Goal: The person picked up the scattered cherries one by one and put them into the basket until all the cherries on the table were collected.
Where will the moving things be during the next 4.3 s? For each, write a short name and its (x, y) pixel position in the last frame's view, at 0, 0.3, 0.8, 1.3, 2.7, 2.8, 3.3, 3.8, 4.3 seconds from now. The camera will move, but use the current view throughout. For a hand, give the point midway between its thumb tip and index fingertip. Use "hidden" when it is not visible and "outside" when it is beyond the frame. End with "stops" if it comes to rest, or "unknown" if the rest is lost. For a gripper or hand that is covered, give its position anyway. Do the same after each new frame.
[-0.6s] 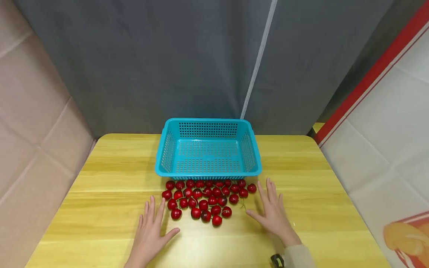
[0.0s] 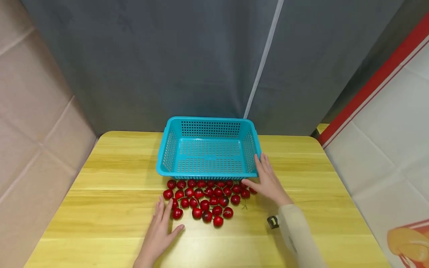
red cherry: (177, 214) (177, 214) (177, 214) (178, 214) (174, 190) (174, 185) (180, 155) (185, 137) (190, 132)
left hand: (175, 214) (175, 213) (176, 213) (178, 216) (173, 192) (174, 186) (181, 156) (185, 136) (189, 132)

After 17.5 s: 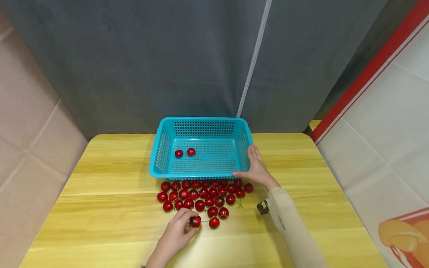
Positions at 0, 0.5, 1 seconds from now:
dark red cherry: (195, 221) (188, 205) (186, 171)
left hand: (197, 225) (189, 207) (188, 173)

